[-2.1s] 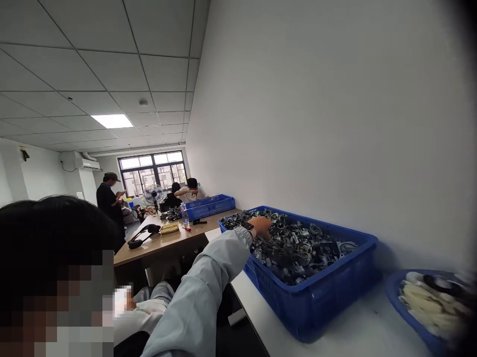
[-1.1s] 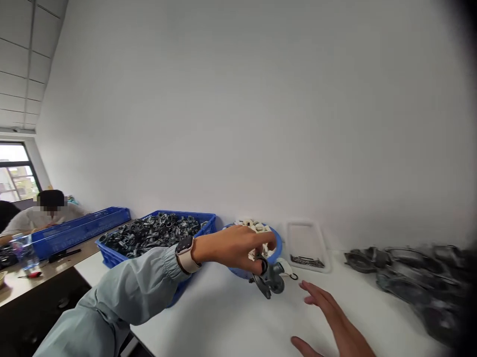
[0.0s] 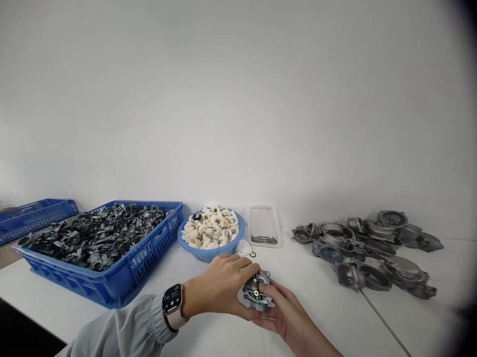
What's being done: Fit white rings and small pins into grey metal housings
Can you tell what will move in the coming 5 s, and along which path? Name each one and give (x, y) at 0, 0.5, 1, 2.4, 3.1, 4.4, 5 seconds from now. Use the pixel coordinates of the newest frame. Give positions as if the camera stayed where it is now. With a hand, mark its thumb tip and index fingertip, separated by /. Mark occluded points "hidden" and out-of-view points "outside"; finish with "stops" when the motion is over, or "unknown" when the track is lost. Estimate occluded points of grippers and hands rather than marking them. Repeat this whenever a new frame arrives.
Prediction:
grey metal housing: (257, 291) (229, 295) (236, 293) (232, 296) (222, 294) (222, 285) (221, 285)
white plastic ring: hidden hidden hidden hidden (226, 286) (233, 270) (225, 283)
left hand: (262, 320)/(260, 278) (228, 322)/(222, 290) (240, 311)/(235, 288) (237, 315)/(227, 289) (223, 301)/(218, 290) (216, 301)/(232, 270) (213, 299)/(233, 275)
right hand: (256, 279)/(254, 279) (262, 282)/(259, 280) (242, 264)/(243, 259) (230, 271)/(239, 278) (230, 294)/(225, 278) (236, 275)/(233, 266) (230, 296)/(222, 272)

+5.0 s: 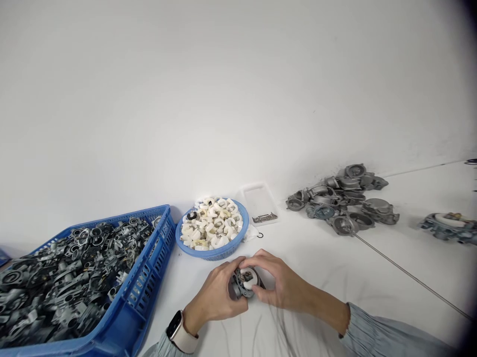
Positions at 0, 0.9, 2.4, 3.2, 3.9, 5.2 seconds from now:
grey metal housing: (244, 283) (248, 289) (255, 291) stops
white plastic ring: (249, 279) (245, 280) (250, 289) (248, 287) stops
small metal pin: hidden hidden hidden (255, 236) (256, 270) (254, 275)
left hand: (240, 300)/(252, 266) (242, 285)/(239, 266) (267, 307)/(253, 274) (259, 302)/(255, 278) (249, 290)/(248, 277) (253, 290)/(255, 278)
right hand: (258, 289)/(242, 269) (262, 259)/(254, 256) (267, 219)/(264, 219) (262, 241)/(255, 244) (257, 269)/(256, 267) (255, 268)/(253, 269)

